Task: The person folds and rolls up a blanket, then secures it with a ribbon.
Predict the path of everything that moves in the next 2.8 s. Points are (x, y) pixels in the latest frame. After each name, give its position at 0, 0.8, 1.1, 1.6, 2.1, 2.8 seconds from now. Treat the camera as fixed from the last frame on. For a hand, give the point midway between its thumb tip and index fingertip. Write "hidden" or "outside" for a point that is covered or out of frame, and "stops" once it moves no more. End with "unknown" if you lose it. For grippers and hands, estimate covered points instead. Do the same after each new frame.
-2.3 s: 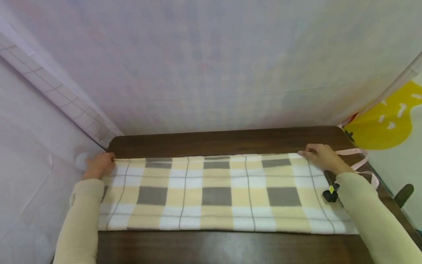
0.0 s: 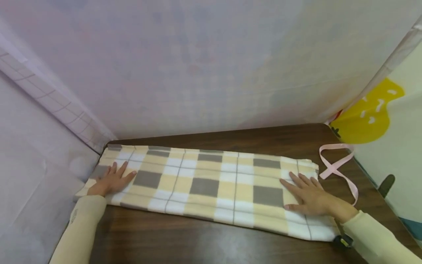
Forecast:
pink ribbon: (332, 169) (349, 168) (353, 159) (336, 157) stops
left hand: (139, 166) (140, 163) (139, 163) (186, 158) (255, 199) (315, 232)
right hand: (286, 190) (329, 175) (337, 167) (308, 157) (314, 154) (298, 156)

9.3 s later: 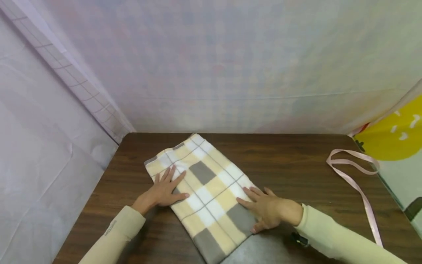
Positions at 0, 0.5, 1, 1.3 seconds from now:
beige, white and gray plaid blanket: (204, 194) (218, 199) (218, 198) (225, 195)
left hand: (193, 181) (215, 180) (218, 171) (214, 167)
right hand: (249, 213) (245, 232) (233, 184) (242, 182)

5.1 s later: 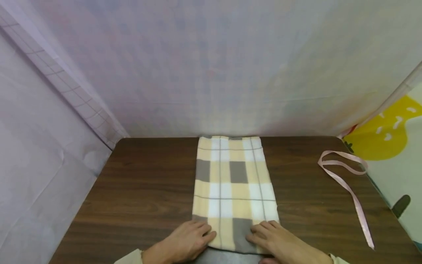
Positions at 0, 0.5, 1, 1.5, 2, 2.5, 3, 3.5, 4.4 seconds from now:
left hand: (218, 235) (219, 234) (216, 213) (227, 223) (225, 218) (226, 208) (224, 209) (225, 201) (230, 212)
right hand: (255, 244) (260, 240) (258, 216) (259, 225) (260, 217) (260, 209) (260, 213) (257, 204) (253, 213)

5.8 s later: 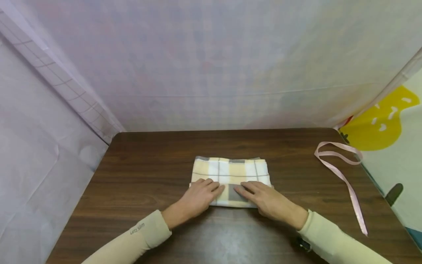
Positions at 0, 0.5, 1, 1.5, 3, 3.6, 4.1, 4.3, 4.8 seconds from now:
beige, white and gray plaid blanket: (230, 183) (230, 181) (229, 181) (228, 197) (227, 182) (228, 174) (225, 163) (225, 160) (226, 159)
left hand: (225, 187) (228, 195) (225, 192) (224, 204) (229, 175) (227, 174) (228, 162) (229, 159) (229, 157)
right hand: (250, 191) (244, 195) (246, 192) (246, 205) (239, 176) (240, 173) (235, 162) (235, 160) (234, 158)

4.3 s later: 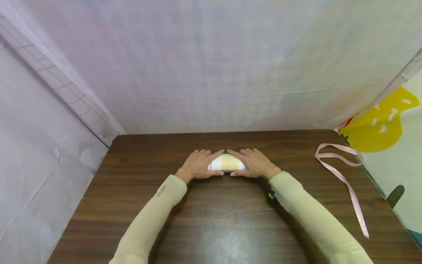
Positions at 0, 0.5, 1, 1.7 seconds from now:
right hand: (235, 161) (235, 160) (235, 159) (245, 151)

